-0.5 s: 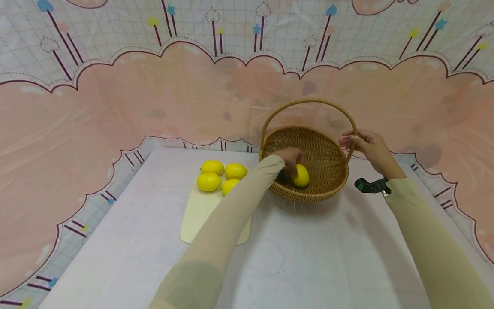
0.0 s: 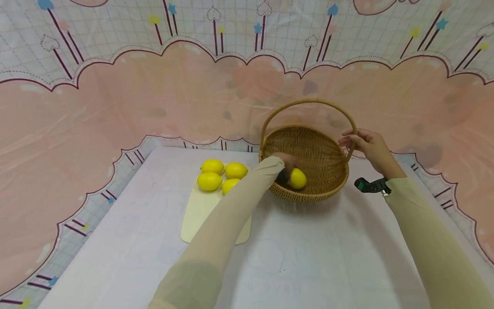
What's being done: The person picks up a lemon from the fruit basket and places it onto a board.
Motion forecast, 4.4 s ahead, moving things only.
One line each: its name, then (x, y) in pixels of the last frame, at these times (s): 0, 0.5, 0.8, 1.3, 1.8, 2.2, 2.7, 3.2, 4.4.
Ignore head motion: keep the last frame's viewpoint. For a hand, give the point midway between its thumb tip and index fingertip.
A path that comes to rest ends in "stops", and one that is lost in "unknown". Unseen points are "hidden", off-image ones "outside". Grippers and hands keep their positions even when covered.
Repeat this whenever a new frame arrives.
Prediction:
yellow lemon: (296, 179) (302, 179) (301, 180) (302, 179) (300, 180) (302, 178) (312, 165) (316, 151) (280, 148)
left hand: (291, 177) (298, 176) (297, 179) (300, 178) (294, 179) (298, 177) (305, 165) (310, 152) (274, 147)

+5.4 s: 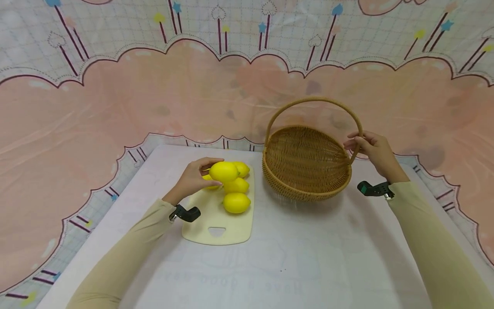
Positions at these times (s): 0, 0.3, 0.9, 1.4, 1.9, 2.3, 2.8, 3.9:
yellow lemon: (224, 172) (216, 178) (207, 190) (207, 197) stops
left hand: (218, 171) (210, 177) (202, 190) (202, 196) stops

